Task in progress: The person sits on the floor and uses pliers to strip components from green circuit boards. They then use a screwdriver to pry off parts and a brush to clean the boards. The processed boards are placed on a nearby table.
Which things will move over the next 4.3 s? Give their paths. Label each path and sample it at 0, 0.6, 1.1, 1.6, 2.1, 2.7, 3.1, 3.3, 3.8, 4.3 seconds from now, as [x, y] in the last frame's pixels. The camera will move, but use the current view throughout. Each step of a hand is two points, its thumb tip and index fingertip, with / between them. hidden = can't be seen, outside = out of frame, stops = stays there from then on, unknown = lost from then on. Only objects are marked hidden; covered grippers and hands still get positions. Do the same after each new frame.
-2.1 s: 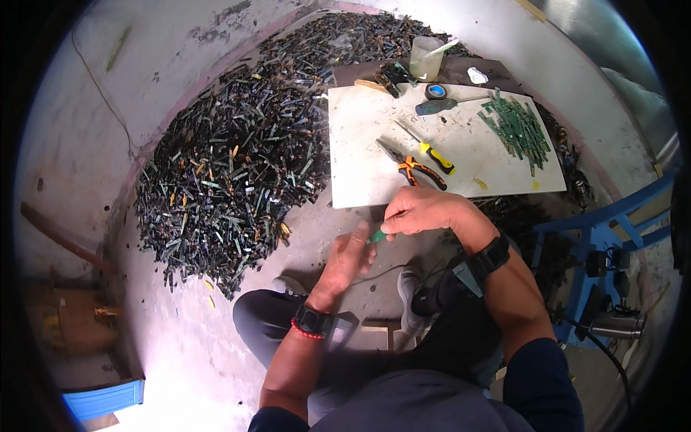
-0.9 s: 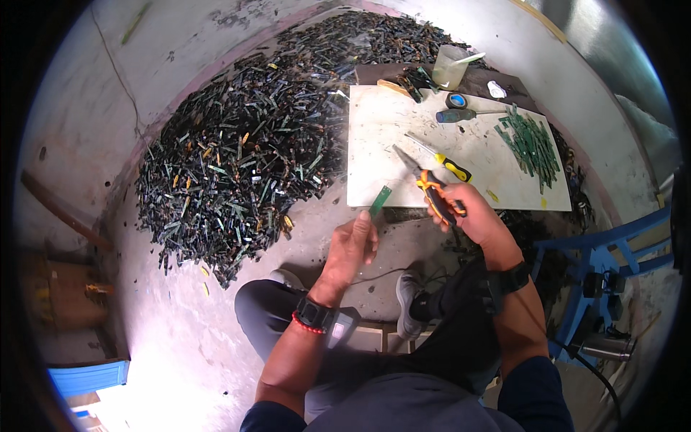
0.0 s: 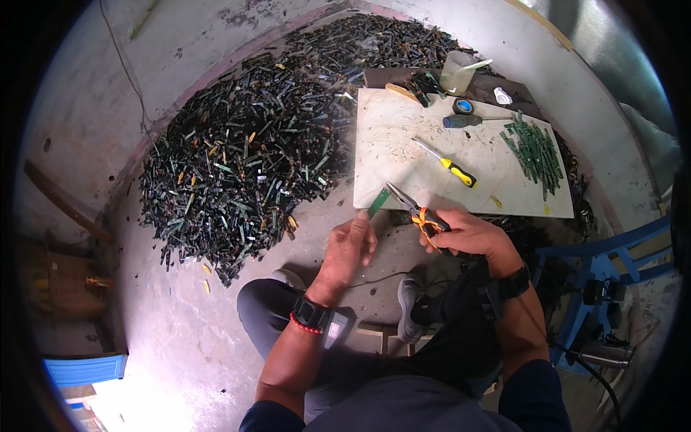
green circuit board strip: [377, 203] [376, 208] [365, 208] [361, 245] [366, 283] [381, 294] [378, 297] [377, 297] [386, 284] [397, 201]
orange and black pliers: [420, 216] [421, 214] [413, 207] [403, 267] [411, 279] [413, 301] [438, 268] [430, 289] [511, 173] [482, 155]
left hand: [363, 212]/[372, 243] [363, 214]/[369, 245] [352, 215]/[353, 245] [343, 254]/[347, 282] [356, 294]/[366, 320] [375, 303]/[371, 335] [365, 309]/[368, 340] [362, 310]/[365, 342] [369, 297]/[372, 330] [387, 215]/[381, 240]
right hand: [435, 241]/[423, 230] [437, 234]/[436, 222] [431, 225]/[427, 201] [405, 291]/[401, 282] [417, 289]/[421, 270] [420, 311]/[423, 289] [436, 287]/[433, 276] [437, 299]/[428, 289] [498, 184]/[506, 184] [467, 171]/[479, 156]

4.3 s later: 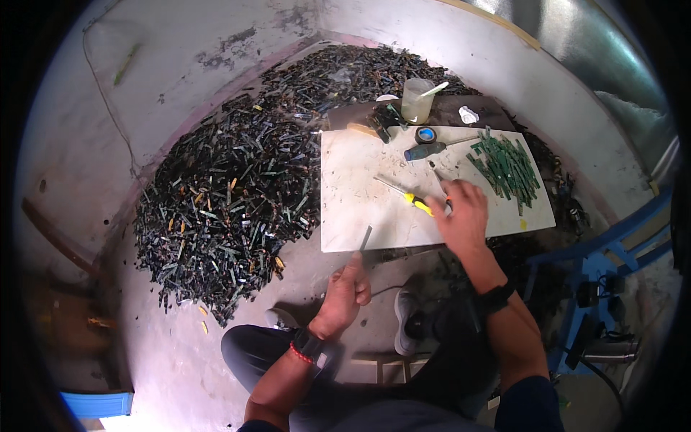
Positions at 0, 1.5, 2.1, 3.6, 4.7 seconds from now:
green circuit board strip: [365, 241] [364, 218] [370, 220] [363, 225] [354, 231]
orange and black pliers: [445, 185] [454, 199] stops
pale green toothbrush: [432, 91] [432, 91] [435, 93] [409, 199] [401, 225]
left hand: [356, 255]/[353, 279] [354, 236]/[361, 258] [355, 243]/[365, 265] [354, 242]/[360, 263] [343, 249]/[347, 272]
right hand: [434, 202]/[445, 185] [427, 133]/[429, 141] [451, 86]/[452, 89] [453, 229]/[445, 223] [429, 248]/[427, 247]

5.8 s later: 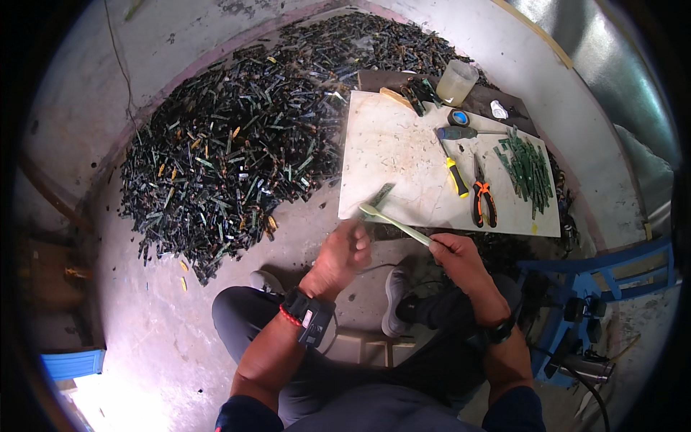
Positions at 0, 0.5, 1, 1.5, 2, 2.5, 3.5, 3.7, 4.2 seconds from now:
green circuit board strip: [377, 201] [373, 202] [383, 209] [385, 205] [385, 206] [406, 227] [374, 214] [355, 199] [355, 201]
pale green toothbrush: [402, 227] [419, 206] [418, 206] [405, 235] [416, 226] [399, 194] [414, 166] [392, 217] [401, 214]
left hand: [356, 218]/[356, 235] [354, 216]/[353, 232] [360, 219]/[356, 234] [362, 224]/[364, 239] [366, 223]/[369, 239] [388, 233]/[392, 251] [346, 211]/[359, 232] [330, 204]/[348, 220] [329, 207]/[349, 224]
right hand: [435, 245]/[430, 246] [444, 235]/[437, 239] [450, 235]/[441, 239] [444, 251]/[438, 255] [446, 246]/[443, 248] [418, 229]/[415, 229] [432, 213]/[427, 214] [421, 244]/[417, 243] [427, 244]/[423, 241]

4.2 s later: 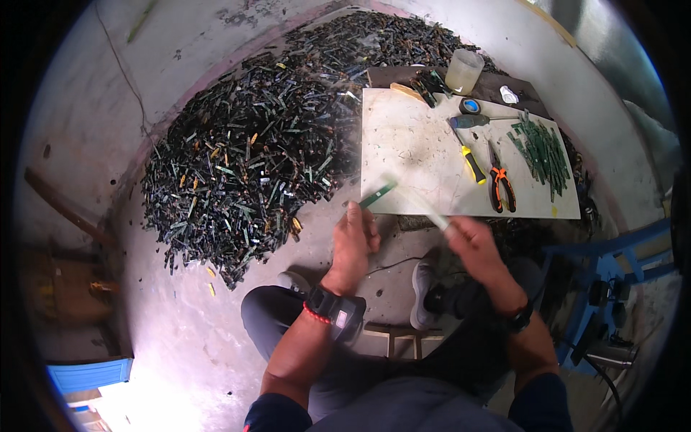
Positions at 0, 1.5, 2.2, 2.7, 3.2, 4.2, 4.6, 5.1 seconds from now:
green circuit board strip: [376, 195] [387, 199] [388, 198] [398, 197] [403, 201] [417, 208] [423, 222] [444, 230]
pale green toothbrush: [421, 204] [444, 198] [439, 192] [474, 112] [491, 65] [481, 64] stops
left hand: [350, 203]/[371, 218] [375, 218]/[383, 227] [377, 220]/[382, 229] [383, 222]/[389, 232] [388, 224]/[393, 235] [404, 231]/[409, 248] [416, 237]/[413, 256] [430, 249]/[424, 269]
right hand: [448, 233]/[445, 229] [466, 223]/[463, 223] [466, 215]/[465, 218] [504, 154]/[495, 161] [507, 71]/[506, 79] [417, 216]/[406, 218] [437, 203]/[431, 201] [467, 210]/[456, 210]

